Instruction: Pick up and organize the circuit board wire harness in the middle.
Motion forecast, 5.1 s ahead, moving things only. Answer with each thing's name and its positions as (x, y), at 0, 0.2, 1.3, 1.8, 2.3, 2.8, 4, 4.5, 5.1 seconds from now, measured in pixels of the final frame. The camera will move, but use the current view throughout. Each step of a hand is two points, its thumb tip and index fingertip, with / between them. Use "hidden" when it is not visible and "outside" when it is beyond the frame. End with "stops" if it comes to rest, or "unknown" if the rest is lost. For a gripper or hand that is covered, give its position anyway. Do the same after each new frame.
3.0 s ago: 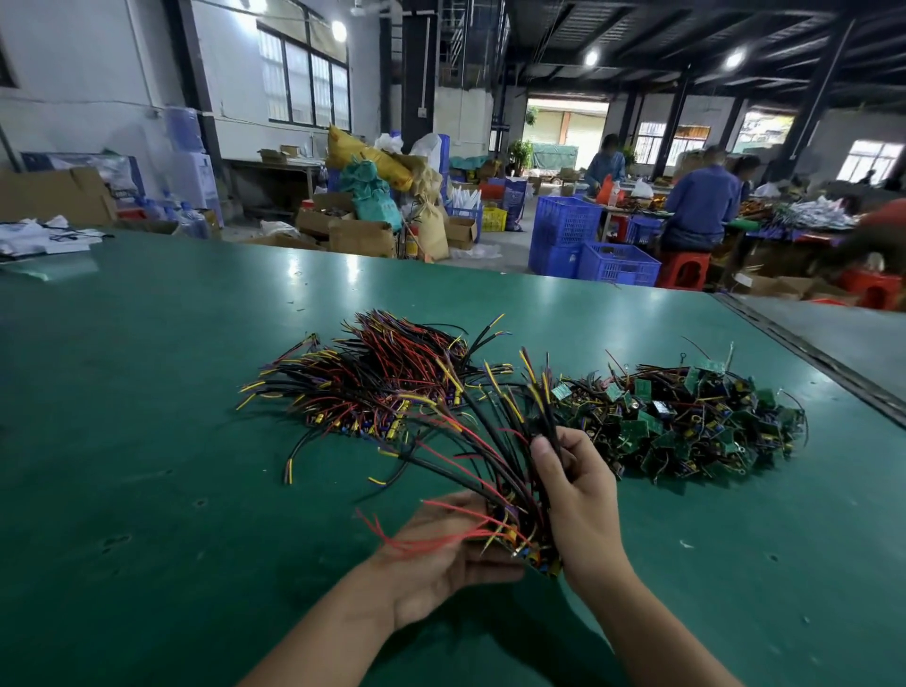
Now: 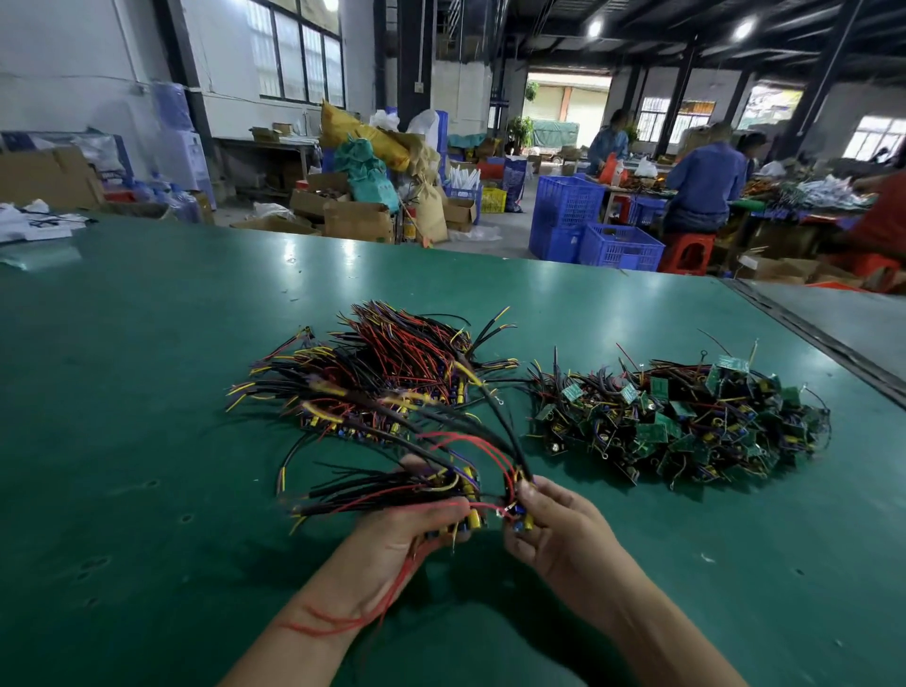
bunch of small circuit boards with wires: (507, 489) (541, 465) (535, 460) (494, 511) (489, 534) (485, 536) (479, 527) (479, 527) (480, 546)
bunch of small circuit boards with wires: (432, 489) (408, 482) (443, 531) (432, 613) stops
circuit board strip with wires: (403, 496) (380, 487) (420, 483) (365, 505) stops
left hand: (474, 524)/(464, 496) (443, 484)/(442, 470) (408, 535)/(448, 500) unknown
right hand: (510, 495)/(511, 488) (542, 475)/(548, 462) (534, 480)/(527, 460) (507, 497)/(482, 479) (495, 505)/(488, 501) (495, 508)/(483, 503) (532, 483)/(525, 473) (521, 476)/(509, 467) (482, 536)/(469, 522)

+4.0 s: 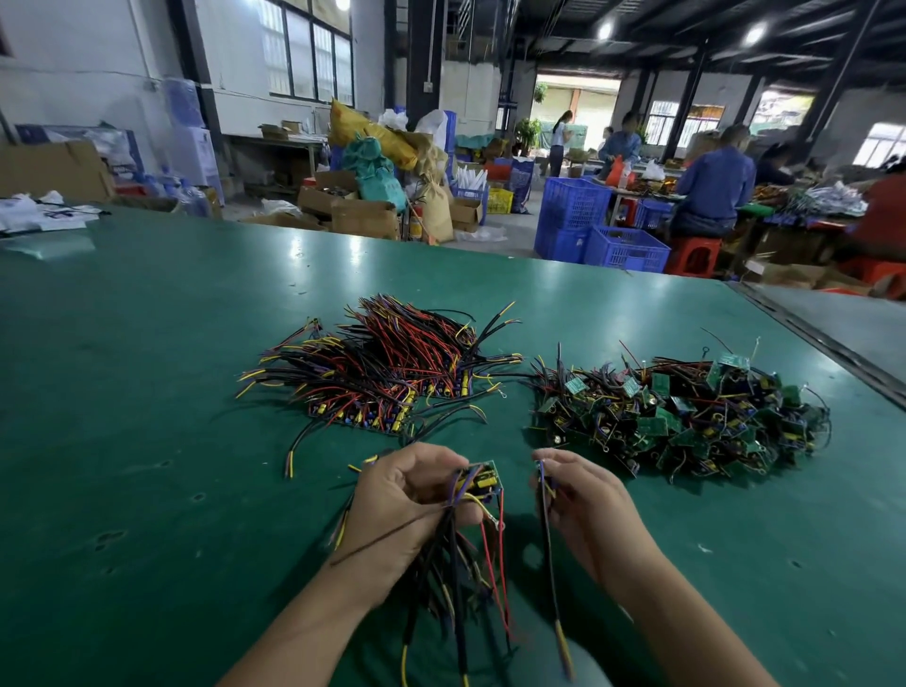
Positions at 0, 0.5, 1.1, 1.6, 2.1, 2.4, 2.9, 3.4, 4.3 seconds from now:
bunch of small circuit boards with wires: (481, 510) (482, 508) (483, 525) (489, 522) (503, 505) (497, 510) (612, 469) (546, 519) (514, 518)
left hand: (494, 530)/(473, 477) (490, 519)/(481, 479) (502, 547)/(478, 508) (491, 533)/(474, 496) (494, 511)/(477, 473) (484, 499)/(472, 460) (405, 441)/(411, 417) (465, 468)/(446, 453) (465, 464)/(490, 447)
right hand: (534, 470)/(527, 461) (524, 461)/(512, 453) (485, 514)/(473, 503) (506, 510)/(485, 491) (530, 473)/(534, 466) (527, 486)/(521, 479) (592, 426)/(588, 426) (552, 460)/(546, 456) (535, 513)/(491, 466)

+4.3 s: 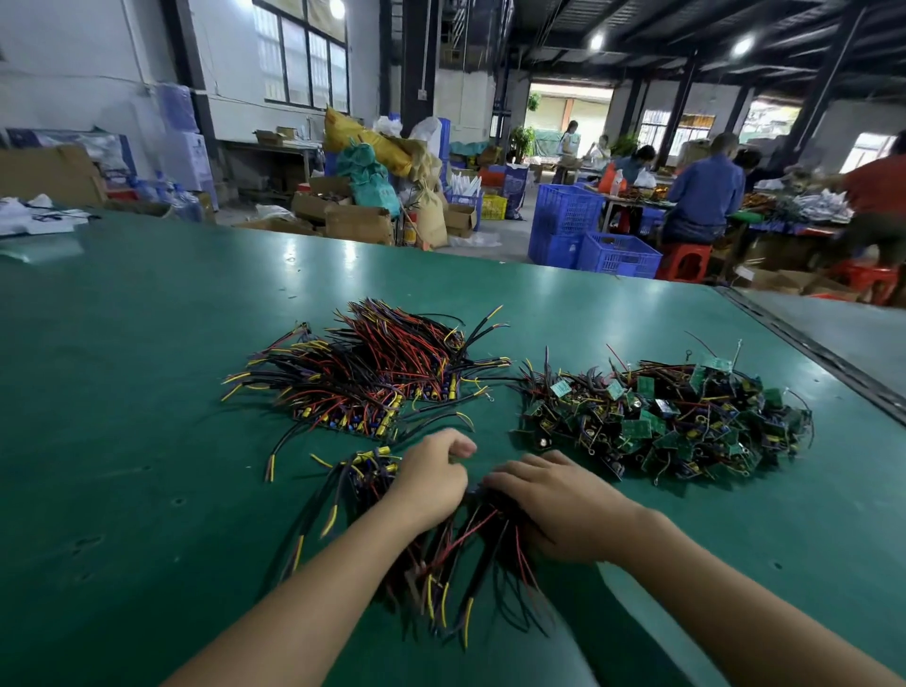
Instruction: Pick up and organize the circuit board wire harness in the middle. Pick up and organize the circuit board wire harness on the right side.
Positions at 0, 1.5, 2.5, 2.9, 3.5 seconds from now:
bunch of small circuit boards with wires: (498, 521) (576, 403) hidden hidden hidden
bunch of small circuit boards with wires: (403, 545) (403, 545) (344, 515) (380, 509) (444, 509)
circuit board strip with wires: (361, 482) (361, 482) (327, 520) (356, 505) (419, 514)
left hand: (450, 467)/(475, 450) (403, 452)/(418, 439) (389, 423)/(382, 405) (402, 457)/(374, 469) (429, 496)/(435, 463)
right hand: (519, 516)/(475, 469) (566, 375)/(585, 376) (468, 465)/(464, 447) (450, 502)/(439, 500) (464, 488)/(474, 465)

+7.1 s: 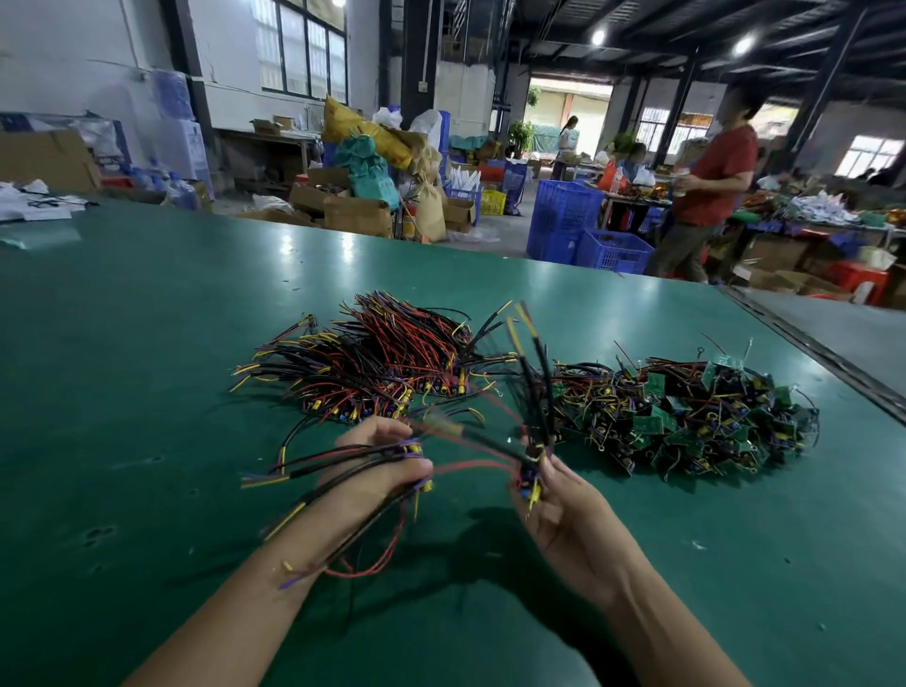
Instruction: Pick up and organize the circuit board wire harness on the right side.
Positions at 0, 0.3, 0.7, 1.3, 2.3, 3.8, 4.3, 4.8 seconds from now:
bunch of small circuit boards with wires: (532, 460) (532, 447) (519, 459) (493, 471) (496, 469) (483, 472) (485, 482) (488, 486)
circuit board strip with wires: (389, 460) (377, 468) (426, 501) (458, 558) stops
left hand: (440, 474)/(418, 431) (416, 455)/(387, 431) (403, 473)/(448, 457) (495, 497)/(477, 479) (473, 481)/(464, 454) (478, 485)/(430, 471) (496, 502)/(489, 483) (482, 499)/(483, 487)
right hand: (533, 465)/(520, 454) (522, 473)/(513, 464) (509, 486)/(520, 469) (484, 490)/(485, 482) (508, 479)/(493, 461) (495, 485)/(500, 468) (488, 488)/(478, 478) (491, 488)/(476, 485)

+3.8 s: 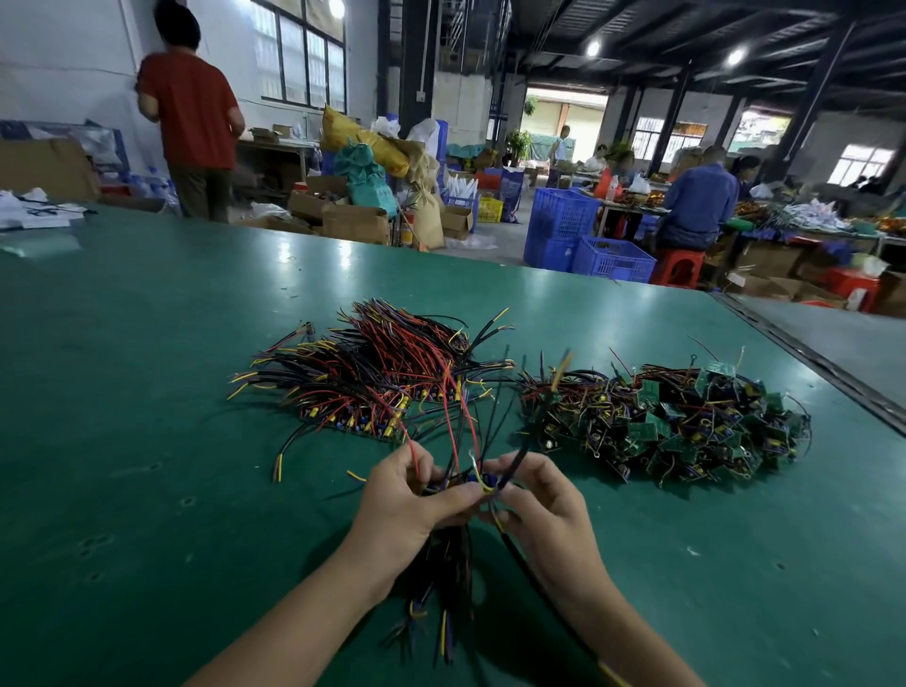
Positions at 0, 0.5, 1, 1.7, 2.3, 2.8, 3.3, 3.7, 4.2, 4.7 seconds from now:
bunch of small circuit boards with wires: (478, 479) (480, 489) (483, 493) (506, 499) (512, 490) (512, 502) (525, 501) (508, 511) (509, 515) (489, 548)
left hand: (474, 492)/(426, 478) (491, 509)/(484, 490) (477, 506)/(478, 494) (485, 500)/(481, 495) (445, 457)/(443, 455) (491, 497)/(489, 480) (438, 444)/(438, 435) (464, 474)/(480, 433) (481, 480)/(488, 449) (511, 529)/(519, 508)
right hand: (491, 492)/(495, 475) (484, 495)/(473, 485) (487, 495)/(471, 492) (520, 484)/(497, 504) (495, 487)/(490, 474) (491, 511)/(490, 446) (509, 477)/(516, 471) (477, 494)/(482, 454) (478, 493)/(465, 469) (468, 538)/(434, 533)

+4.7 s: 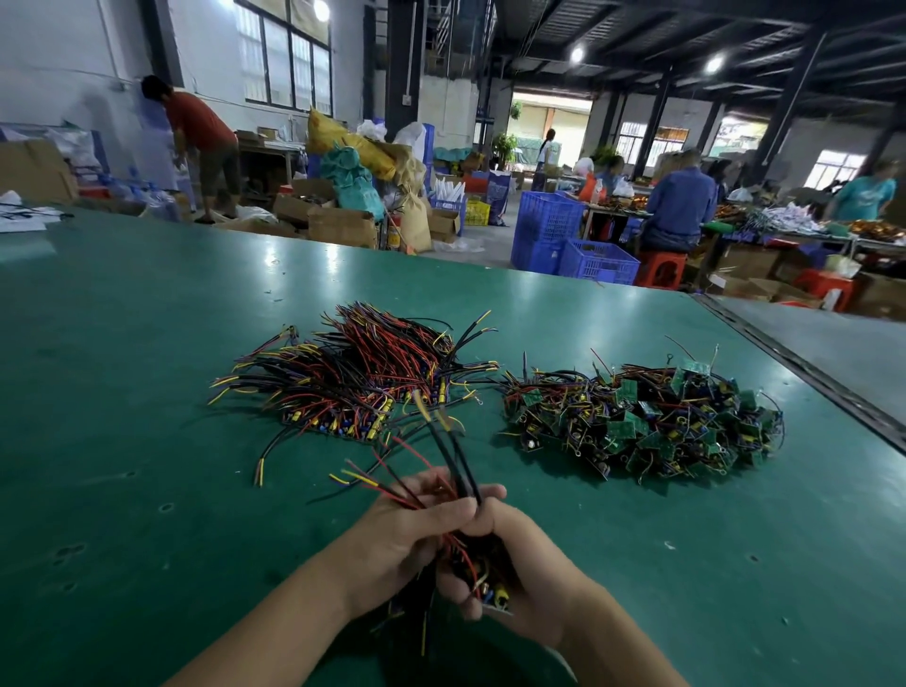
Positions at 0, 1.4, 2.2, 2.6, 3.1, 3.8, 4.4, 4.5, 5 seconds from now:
bunch of small circuit boards with wires: (467, 545) (554, 401) hidden hidden hidden hidden hidden hidden hidden
circuit board strip with wires: (418, 602) (418, 602) (418, 602) (418, 602) (419, 518) (447, 489) (445, 476) (440, 473) (451, 484)
left hand: (487, 525)/(497, 505) (382, 422)/(401, 422) (373, 429)/(380, 440) (407, 469)/(401, 459) (428, 505)/(411, 465) (418, 477)/(430, 473) (443, 500)/(439, 490) (441, 501)/(436, 487) (451, 510)/(450, 500)
right hand: (446, 536)/(413, 532) (541, 362)/(541, 350) (493, 394)/(510, 380) (497, 405)/(520, 398) (482, 412)/(487, 392) (461, 500)/(452, 499) (467, 491)/(443, 500) (449, 488)/(448, 499) (453, 506)/(450, 487)

